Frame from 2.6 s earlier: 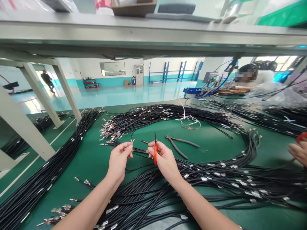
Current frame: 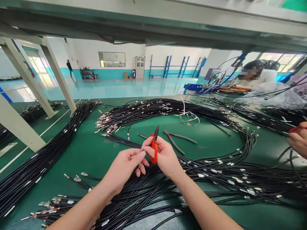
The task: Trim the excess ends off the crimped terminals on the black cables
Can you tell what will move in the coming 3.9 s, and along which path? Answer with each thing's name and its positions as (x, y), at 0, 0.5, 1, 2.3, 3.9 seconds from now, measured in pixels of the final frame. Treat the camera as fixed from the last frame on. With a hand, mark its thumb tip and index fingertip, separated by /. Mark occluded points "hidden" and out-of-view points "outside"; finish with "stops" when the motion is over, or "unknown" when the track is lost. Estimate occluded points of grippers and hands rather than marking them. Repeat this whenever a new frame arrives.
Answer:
left hand: (147, 153)/(150, 160) (144, 159)/(140, 164) (146, 154)/(145, 158) (142, 154)/(141, 154) (142, 157)/(141, 157)

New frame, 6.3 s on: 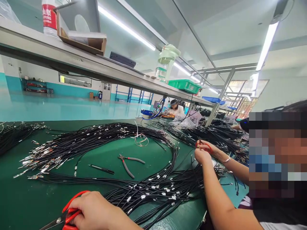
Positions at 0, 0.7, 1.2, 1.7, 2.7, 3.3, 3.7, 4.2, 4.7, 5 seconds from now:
orange-handled scissors: (68, 217) (89, 184) (93, 180) (86, 187) (96, 176) (92, 180) (93, 181) (93, 180) (90, 185) (97, 183)
black cable with crimped terminal: hidden hidden hidden (40, 180) (77, 188) (76, 191) (78, 190) (78, 189) (73, 194) (73, 196)
right hand: (75, 218)/(70, 220) (92, 187)/(90, 182) (100, 182)/(90, 179) (89, 187)/(83, 191) (86, 178)/(88, 171) (83, 182)/(85, 177) (86, 182)/(85, 176) (88, 181)/(86, 176) (83, 187)/(84, 188) (91, 188)/(98, 187)

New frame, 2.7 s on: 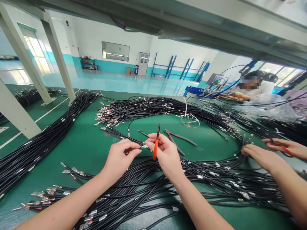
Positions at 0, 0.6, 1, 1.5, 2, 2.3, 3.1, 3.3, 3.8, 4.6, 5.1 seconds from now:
orange-handled scissors: (156, 143) (153, 146) (153, 146) (154, 146) (151, 149) (155, 149) (152, 156) (152, 156) (152, 157) (151, 157) (150, 151)
black cable with crimped terminal: (140, 148) (140, 149) (140, 149) (141, 148) (138, 151) (136, 152) (132, 152) (132, 152) (132, 153) (132, 152) (136, 151)
left hand: (139, 149)/(142, 149) (140, 149)/(139, 156) (139, 150)/(145, 146) (140, 149)/(143, 148) (138, 152)/(138, 154) (136, 152)/(136, 154) (132, 151)/(133, 153) (132, 151)/(132, 153) (132, 151)/(133, 154) (132, 151)/(132, 152) (137, 152)/(137, 153)
right hand: (148, 142)/(148, 137) (146, 145)/(145, 140) (147, 146)/(145, 140) (149, 145)/(146, 140) (145, 149)/(145, 149) (150, 151)/(156, 153) (143, 160)/(154, 161) (144, 160)/(154, 161) (147, 162)/(153, 162) (148, 161)/(153, 161) (138, 148)/(141, 154)

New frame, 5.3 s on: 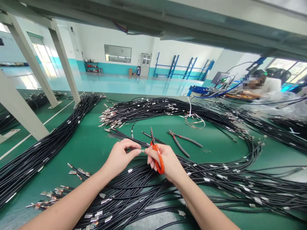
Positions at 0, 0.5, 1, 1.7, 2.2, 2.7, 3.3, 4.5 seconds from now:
orange-handled scissors: (155, 150) (161, 149) (159, 152) (158, 152) (154, 158) (154, 158) (154, 159) (157, 151)
black cable with crimped terminal: (141, 151) (148, 157) (144, 152) (140, 151) (140, 154) (139, 155) (139, 155) (143, 154)
left hand: (140, 149)/(141, 148) (148, 154)/(148, 155) (145, 151)/(145, 154) (144, 153)/(143, 155) (146, 156)/(143, 156) (145, 158)/(143, 158) (144, 157)/(143, 158) (143, 152)/(143, 156)
right hand: (145, 148)/(149, 155) (150, 143)/(150, 153) (149, 144)/(149, 159) (149, 157)/(156, 152) (153, 159)/(156, 159) (155, 158)/(159, 161) (155, 158)/(160, 161) (146, 150)/(151, 156)

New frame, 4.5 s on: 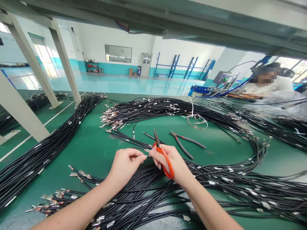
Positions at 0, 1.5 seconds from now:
left hand: (145, 154)/(146, 159) (153, 157)/(150, 155)

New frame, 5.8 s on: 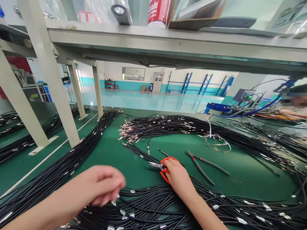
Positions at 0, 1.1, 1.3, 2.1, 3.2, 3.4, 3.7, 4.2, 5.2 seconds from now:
orange-handled scissors: (164, 167) (177, 170) (179, 171) (179, 172) (178, 172) (178, 171) (172, 166) (164, 171) (168, 172)
black cable with crimped terminal: hidden (160, 168) (160, 169) (162, 171) (162, 171) (164, 170) (138, 152) hidden hidden
left hand: (116, 179)/(113, 183) (161, 170)/(162, 186) (160, 170)/(164, 171) (164, 171)/(164, 175) (162, 171)/(168, 168) (160, 171)/(170, 171) (140, 150)/(142, 137) (118, 178)/(126, 180) (136, 143)/(138, 146)
right hand: (167, 168)/(162, 166) (165, 164)/(165, 165) (166, 164)/(168, 170) (166, 166)/(174, 177) (167, 165)/(172, 174) (166, 165)/(171, 174) (173, 167)/(170, 168) (170, 171)/(161, 169) (174, 177)/(166, 176)

